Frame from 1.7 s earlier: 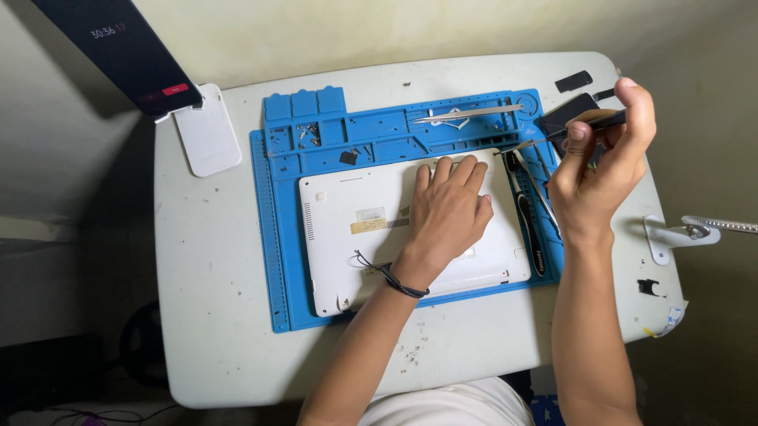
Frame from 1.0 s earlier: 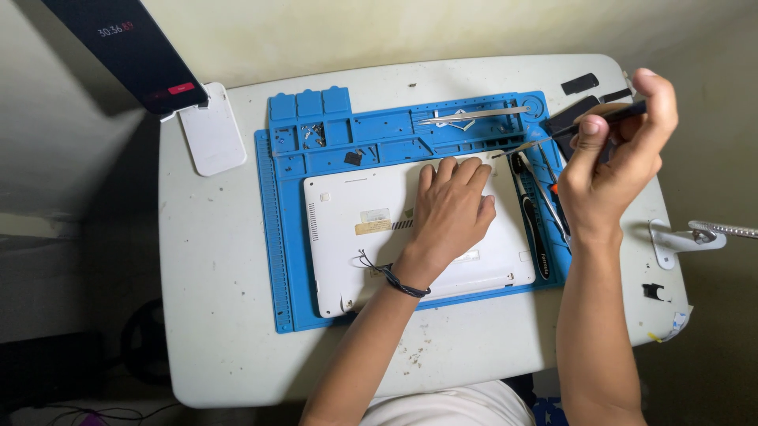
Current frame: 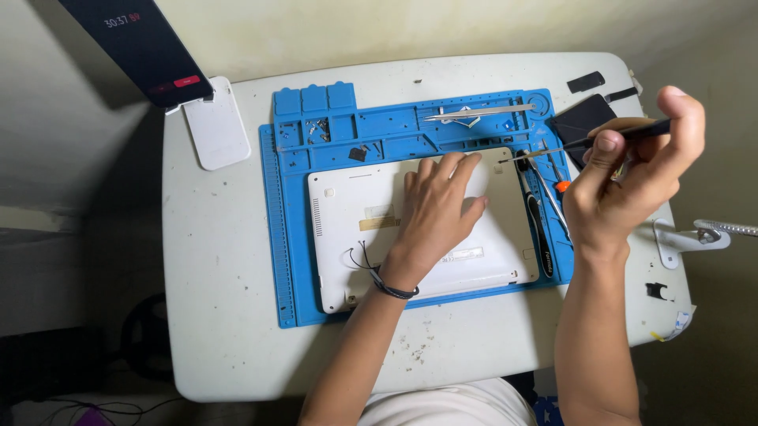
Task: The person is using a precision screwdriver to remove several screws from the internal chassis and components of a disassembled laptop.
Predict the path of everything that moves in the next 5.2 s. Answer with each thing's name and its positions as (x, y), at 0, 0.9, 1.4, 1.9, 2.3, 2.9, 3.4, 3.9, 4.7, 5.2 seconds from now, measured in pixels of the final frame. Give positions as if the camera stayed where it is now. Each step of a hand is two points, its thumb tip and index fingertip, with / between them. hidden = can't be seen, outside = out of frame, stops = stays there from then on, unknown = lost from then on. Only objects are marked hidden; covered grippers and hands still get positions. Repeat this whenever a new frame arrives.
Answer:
black precision screwdriver: (583, 142) (553, 120) (549, 117) (548, 114) (545, 116) (550, 121) (563, 125) (568, 127) (591, 162) (590, 170)
left hand: (483, 199)/(477, 160) (494, 207)/(482, 167) (494, 208)/(481, 168) (494, 209)/(481, 169) (492, 207)/(481, 167) (494, 209)/(480, 169) (495, 208)/(481, 167) (493, 208)/(481, 168) (473, 189)/(473, 189) (479, 199)/(477, 204)
right hand: (621, 127)/(663, 100) (585, 101)/(600, 69) (559, 90)/(571, 73) (572, 98)/(579, 57) (564, 93)/(571, 59) (566, 98)/(579, 76) (603, 97)/(609, 76) (616, 99)/(620, 81) (682, 140)/(707, 120) (668, 152)/(681, 126)

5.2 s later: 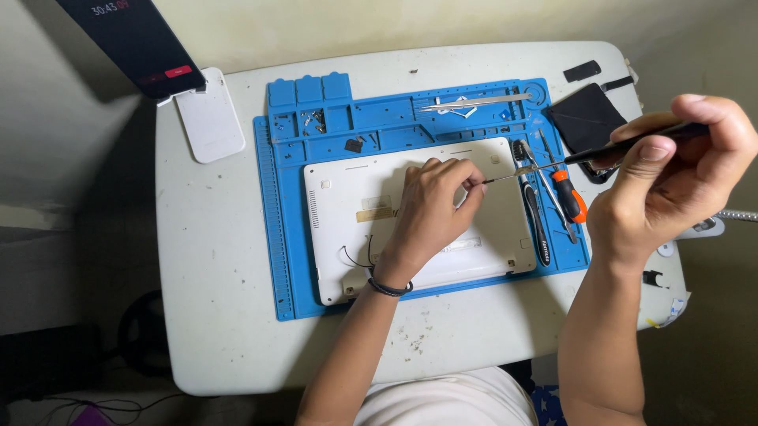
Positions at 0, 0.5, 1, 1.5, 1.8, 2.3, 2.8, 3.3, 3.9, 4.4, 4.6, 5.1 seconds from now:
black precision screwdriver: (590, 154) (605, 181) (632, 246) (636, 244) (635, 238) (634, 241) (619, 252) (615, 254) (594, 245) (611, 251) (596, 250) (588, 239)
left hand: (477, 188)/(476, 192) (501, 209)/(496, 205) (511, 235)/(526, 233) (531, 267)/(525, 266) (530, 263)/(524, 264) (534, 263)/(531, 260) (517, 263)/(532, 243) (517, 263)/(529, 249) (570, 279)/(575, 251) (587, 268)/(588, 258) (578, 266)/(579, 261) (577, 255)/(567, 263)
right hand: (668, 133)/(682, 107) (684, 176)/(700, 142) (733, 234)/(713, 220) (748, 237)/(730, 219) (752, 233)/(729, 213) (752, 237)/(725, 216) (720, 268)/(663, 230) (714, 255)/(671, 233) (631, 244)/(619, 231) (646, 250)/(645, 251) (626, 243)/(612, 240) (621, 230)/(603, 224)

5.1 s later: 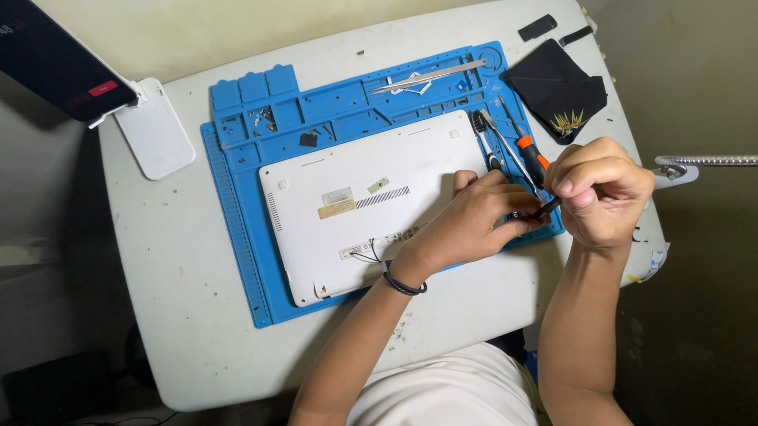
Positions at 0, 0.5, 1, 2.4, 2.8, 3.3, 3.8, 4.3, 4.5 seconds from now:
black precision screwdriver: (550, 207) (581, 198) (551, 169) (555, 160) (553, 153) (565, 167) (574, 176) (581, 195) (586, 199)
left hand: (542, 224)/(535, 233) (498, 237)/(509, 217) (467, 218)/(470, 222) (454, 198)/(464, 216) (453, 196)/(463, 212) (459, 226)/(462, 211) (445, 242)/(455, 236) (453, 236)/(469, 234) (451, 230)/(466, 237)
right hand: (578, 194)/(564, 189) (647, 180)/(629, 171) (636, 136)/(618, 127) (662, 138)/(638, 126) (662, 135)/(651, 90) (656, 138)/(653, 111) (651, 142)/(639, 126) (661, 169)/(643, 157) (674, 175)/(650, 165)

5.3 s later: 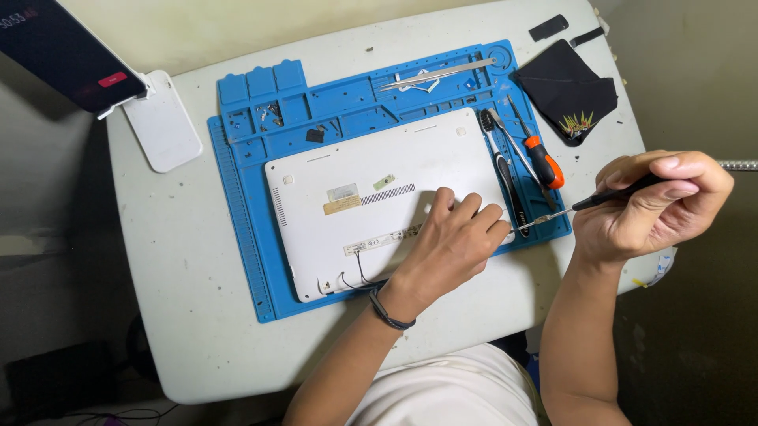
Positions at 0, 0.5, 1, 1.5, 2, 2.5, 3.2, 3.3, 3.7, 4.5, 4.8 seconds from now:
black precision screwdriver: (595, 201) (595, 205) (589, 210) (587, 215) (584, 219) (581, 226) (580, 234) (581, 234) (581, 237) (578, 241) (574, 234)
left hand: (471, 225)/(486, 235) (492, 242)/(489, 230) (500, 237)/(503, 231) (499, 236)/(504, 234) stops
right hand: (689, 176)/(664, 169) (689, 185)/(663, 175) (678, 193)/(652, 184) (666, 205)/(649, 198) (661, 209)/(642, 206) (637, 218)/(622, 218) (628, 215)/(623, 232) (627, 217)/(626, 233) (634, 223)/(623, 243) (601, 237)/(615, 235) (595, 216)/(613, 223)

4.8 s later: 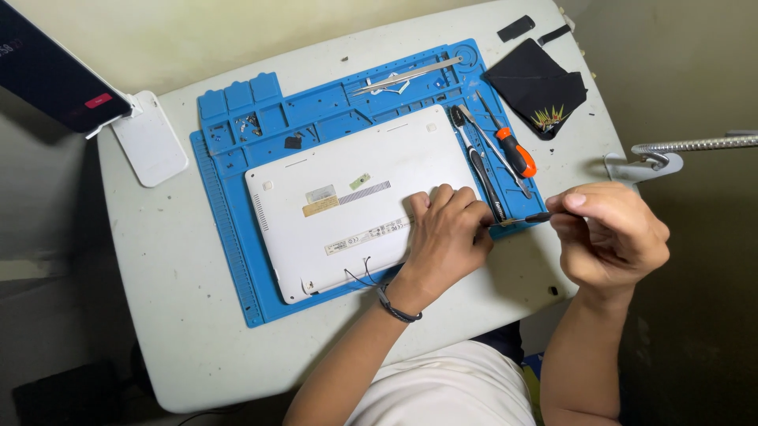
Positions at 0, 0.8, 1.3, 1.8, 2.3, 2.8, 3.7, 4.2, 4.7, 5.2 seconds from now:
right hand: (560, 199)/(574, 204) (553, 214)/(576, 220) (544, 211)/(581, 216) (540, 215)/(576, 214) (556, 211)/(580, 199) (568, 195)/(575, 183) (538, 201)/(576, 201) (565, 201)/(579, 180) (530, 208)/(571, 197) (564, 204)/(568, 181)

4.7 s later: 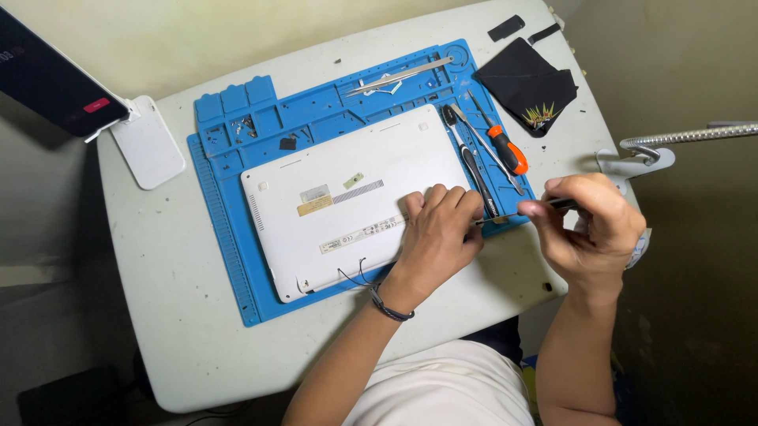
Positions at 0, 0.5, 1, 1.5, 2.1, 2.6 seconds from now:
right hand: (520, 203)/(559, 191) (552, 198)/(555, 175) (538, 189)/(548, 176) (524, 179)/(552, 184) (523, 189)/(552, 194) (534, 199)/(548, 176)

